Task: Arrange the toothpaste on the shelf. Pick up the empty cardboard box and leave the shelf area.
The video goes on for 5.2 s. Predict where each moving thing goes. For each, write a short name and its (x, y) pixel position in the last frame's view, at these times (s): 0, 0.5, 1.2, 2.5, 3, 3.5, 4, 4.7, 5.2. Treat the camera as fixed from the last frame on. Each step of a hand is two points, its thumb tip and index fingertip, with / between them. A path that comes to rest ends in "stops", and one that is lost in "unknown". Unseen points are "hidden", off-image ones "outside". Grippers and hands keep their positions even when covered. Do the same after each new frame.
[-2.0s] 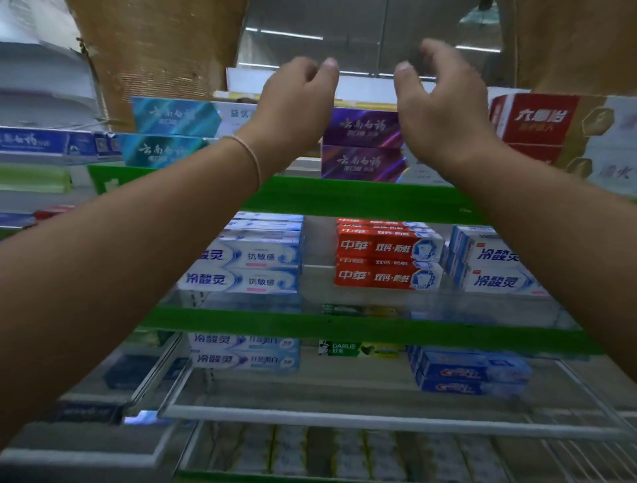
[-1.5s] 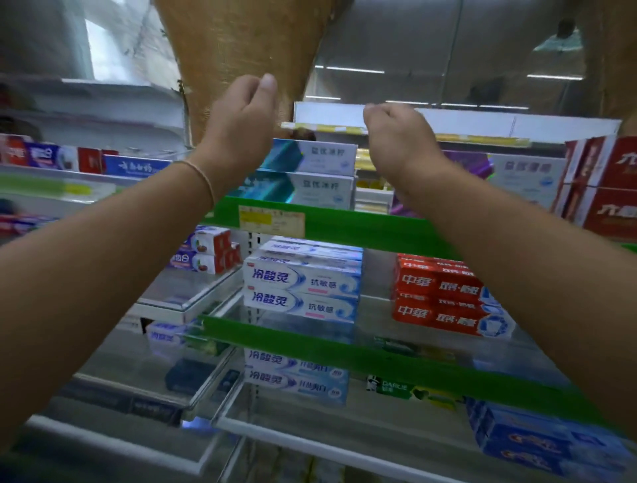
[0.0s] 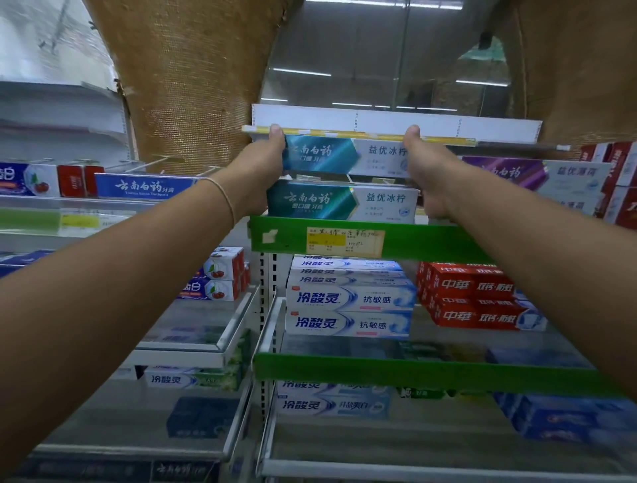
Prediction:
left hand: (279, 125)/(294, 151) (282, 126)/(299, 151) (280, 134)/(297, 153) (276, 128)/(295, 150) (281, 133)/(298, 157) (266, 116)/(276, 145) (264, 112)/(265, 120) (24, 66)/(68, 112) unknown
right hand: (410, 125)/(388, 161) (403, 145)/(391, 160) (395, 149)/(382, 163) (403, 141)/(386, 159) (403, 144)/(383, 162) (417, 136)/(408, 154) (414, 100)/(413, 104) (286, 92)/(279, 83) outside

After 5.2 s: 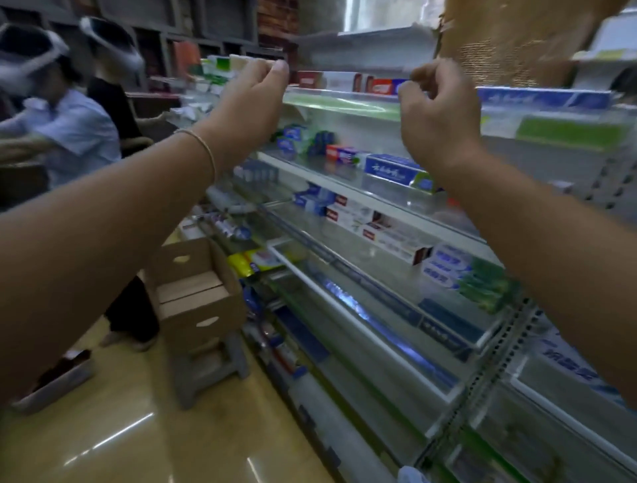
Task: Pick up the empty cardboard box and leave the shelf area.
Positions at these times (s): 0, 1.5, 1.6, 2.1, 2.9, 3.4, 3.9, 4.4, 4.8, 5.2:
empty brown cardboard box: (194, 292) (194, 292) (194, 292) (194, 292) (195, 292) (170, 301) (85, 345) outside outside hidden
left hand: (286, 60)/(289, 86) (153, 217)/(149, 223) (152, 221)/(148, 227) (149, 261)/(146, 272) (150, 292)/(149, 299) (121, 305)/(124, 311) (27, 373)/(34, 377) outside unknown
right hand: (406, 80)/(405, 77) (211, 209)/(212, 210) (211, 215)/(213, 215) (216, 250)/(222, 251) (231, 274)/(240, 274) (211, 272)/(219, 272) (139, 289)/(144, 295) (16, 399)/(22, 406) outside unknown

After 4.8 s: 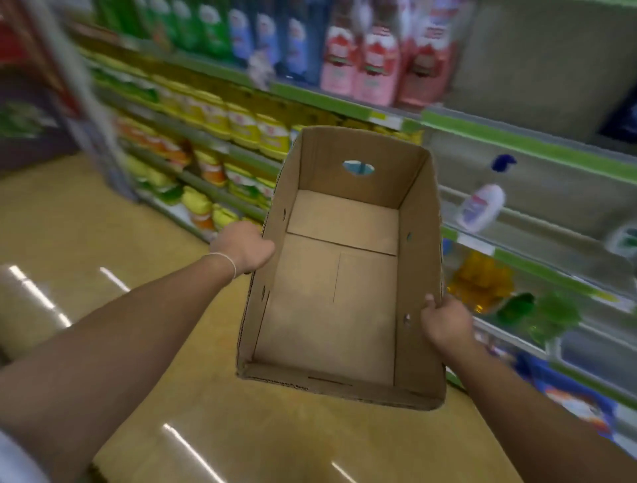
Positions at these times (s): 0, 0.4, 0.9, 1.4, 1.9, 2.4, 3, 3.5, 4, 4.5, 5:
empty brown cardboard box: (340, 267) (174, 227) (55, 186) outside outside outside outside outside outside outside outside
left hand: (258, 247)/(252, 256) (46, 234)/(49, 252) outside outside outside outside outside outside outside outside outside
right hand: (430, 296)/(430, 308) (269, 219)/(277, 227) (149, 155)/(160, 164) (82, 104)/(98, 110) (6, 93)/(25, 104) outside outside outside outside outside outside

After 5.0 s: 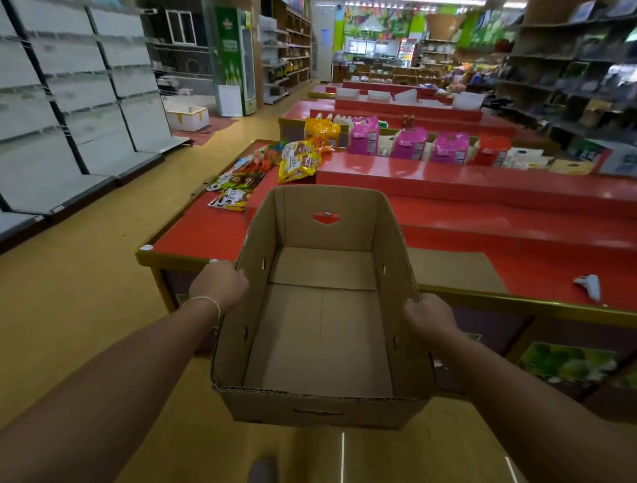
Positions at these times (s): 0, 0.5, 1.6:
empty brown cardboard box: (322, 304) (314, 244) (321, 233)
left hand: (240, 268)/(232, 282) (262, 224)/(257, 234) (283, 213)/(272, 210)
right hand: (410, 300)/(410, 312) (373, 253)/(379, 260) (368, 231)/(375, 233)

